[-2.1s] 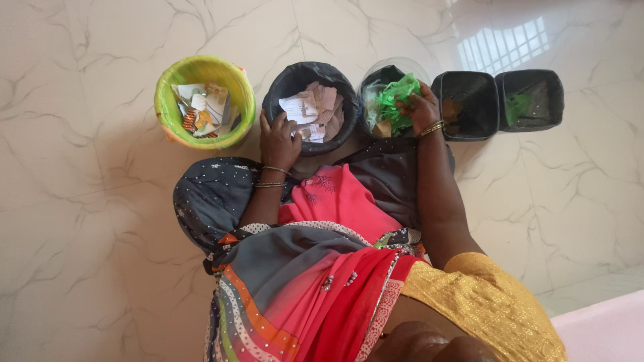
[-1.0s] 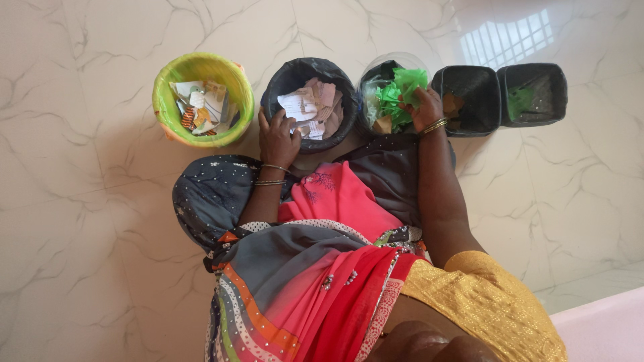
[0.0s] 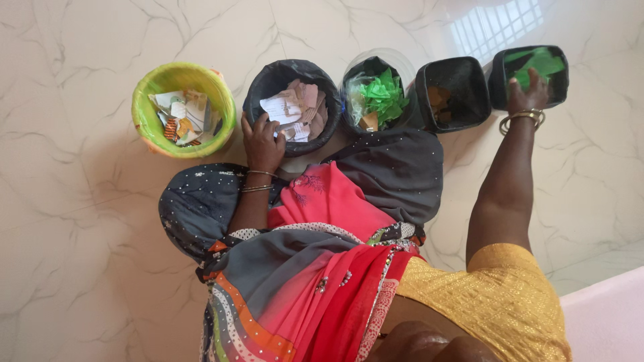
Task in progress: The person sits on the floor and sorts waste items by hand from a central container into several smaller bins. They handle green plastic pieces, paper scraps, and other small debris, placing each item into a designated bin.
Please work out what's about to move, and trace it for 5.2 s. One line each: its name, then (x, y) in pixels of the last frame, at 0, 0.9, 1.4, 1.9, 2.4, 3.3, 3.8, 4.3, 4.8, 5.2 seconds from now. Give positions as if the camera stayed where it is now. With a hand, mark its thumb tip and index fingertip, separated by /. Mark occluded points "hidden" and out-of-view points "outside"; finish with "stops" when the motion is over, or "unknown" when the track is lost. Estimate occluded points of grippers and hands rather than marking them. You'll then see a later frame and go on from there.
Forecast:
right hand: (512, 76)/(528, 66) (480, 78)/(481, 65) (366, 112)/(365, 98) (369, 107)/(376, 89) (372, 96)/(371, 79) (386, 82)/(385, 74) (380, 88)/(380, 77) (377, 80)/(378, 75) (376, 97)/(379, 89) (384, 81)/(386, 75)

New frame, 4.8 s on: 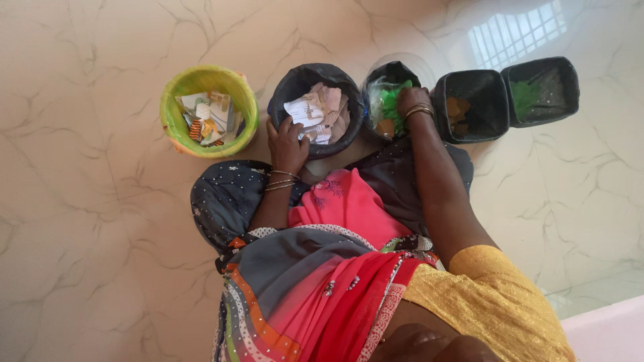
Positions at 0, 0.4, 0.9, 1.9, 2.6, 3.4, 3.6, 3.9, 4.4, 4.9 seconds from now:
green plastic piece: hidden (401, 88) (401, 95) (401, 89) (397, 97) (398, 92) (396, 89) (398, 91) (405, 92) (530, 74)
right hand: (398, 102)/(402, 93) (408, 86)/(409, 80) (414, 87)/(412, 84) (412, 83)/(415, 82) (406, 91)/(408, 87) (402, 95)/(407, 80) (402, 94)/(406, 80) (403, 94)/(406, 83) (416, 85)/(419, 82) (530, 92)/(533, 82)

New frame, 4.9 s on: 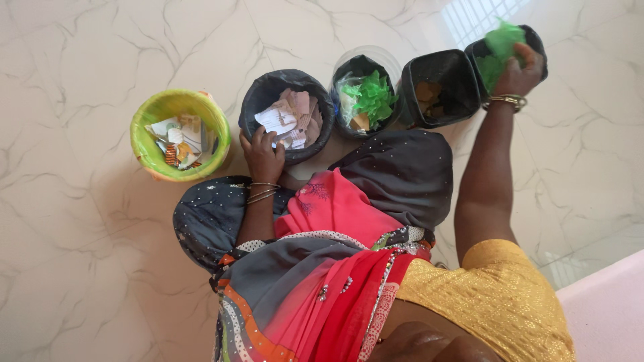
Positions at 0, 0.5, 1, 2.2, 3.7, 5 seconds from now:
green plastic piece: (504, 40) (497, 68) hidden hidden hidden hidden
right hand: (507, 58)/(509, 48) (543, 31)/(567, 19) (413, 67)/(411, 63) (381, 94)/(378, 82) (371, 103)/(368, 90) (384, 99)/(383, 81)

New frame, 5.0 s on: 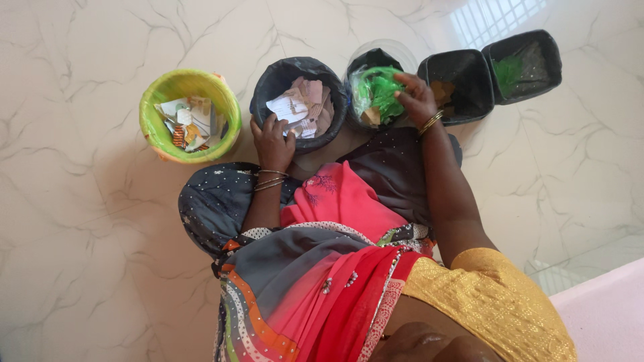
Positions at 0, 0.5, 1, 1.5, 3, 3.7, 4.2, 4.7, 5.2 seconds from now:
thin green plastic strip: (380, 74) (473, 33) (505, 63) hidden hidden hidden hidden hidden hidden
translucent green plastic piece: hidden hidden hidden hidden hidden hidden (395, 78) (444, 49) (529, 59)
right hand: (396, 95)/(397, 77) (449, 71)/(474, 51) (486, 77)/(521, 64) (382, 100)/(380, 86) (460, 69)/(468, 58) (384, 104)/(389, 86) (412, 82)/(408, 66) (477, 67)/(471, 45) (541, 66)/(550, 59)

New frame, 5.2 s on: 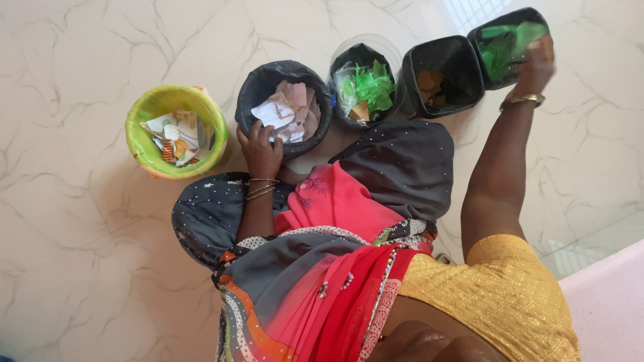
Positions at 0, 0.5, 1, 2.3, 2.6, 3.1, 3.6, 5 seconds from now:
translucent green plastic piece: (517, 37) (498, 54) hidden hidden hidden hidden hidden hidden
crumpled green plastic piece: hidden hidden hidden (364, 81) (367, 80) (346, 85) (347, 92) (425, 49)
left hand: (279, 137)/(272, 129) (280, 136)/(273, 128) (281, 135)/(274, 126) (280, 136)/(273, 129) (279, 136)/(272, 128) (330, 118)/(314, 97) (346, 98)/(345, 93) (292, 123)/(289, 113)
right hand: (530, 44)/(540, 35) (389, 71)/(388, 58) (362, 105)/(367, 85) (395, 73)/(379, 65) (404, 72)/(382, 63) (380, 83)/(360, 74) (366, 91)/(355, 74) (438, 69)/(442, 66)

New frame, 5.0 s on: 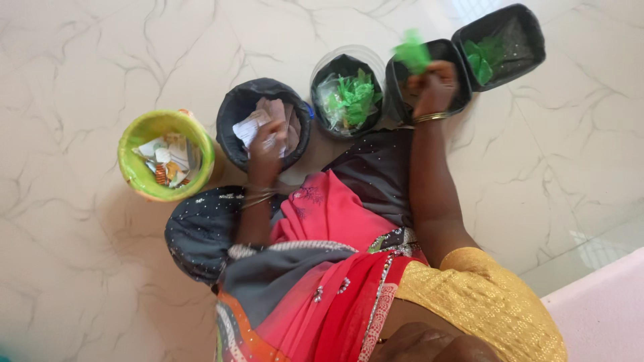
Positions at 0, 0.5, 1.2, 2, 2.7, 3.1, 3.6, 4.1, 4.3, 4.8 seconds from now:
crumpled green plastic piece: (412, 53) (478, 60) (474, 59) (474, 59) hidden hidden hidden hidden hidden hidden
left hand: (283, 134)/(280, 124) (226, 149)/(209, 140) (241, 151)/(222, 138) (242, 151)/(228, 139) (243, 150)/(229, 140) (247, 152)/(233, 142) stops
right hand: (427, 72)/(431, 68) (479, 70)/(491, 57) (356, 109)/(348, 96) (373, 72)/(360, 67) (469, 42)/(484, 26) (354, 109)/(348, 106) (359, 110)/(352, 101) (339, 111)/(341, 99) (339, 102)/(342, 98) (368, 81)/(367, 78)

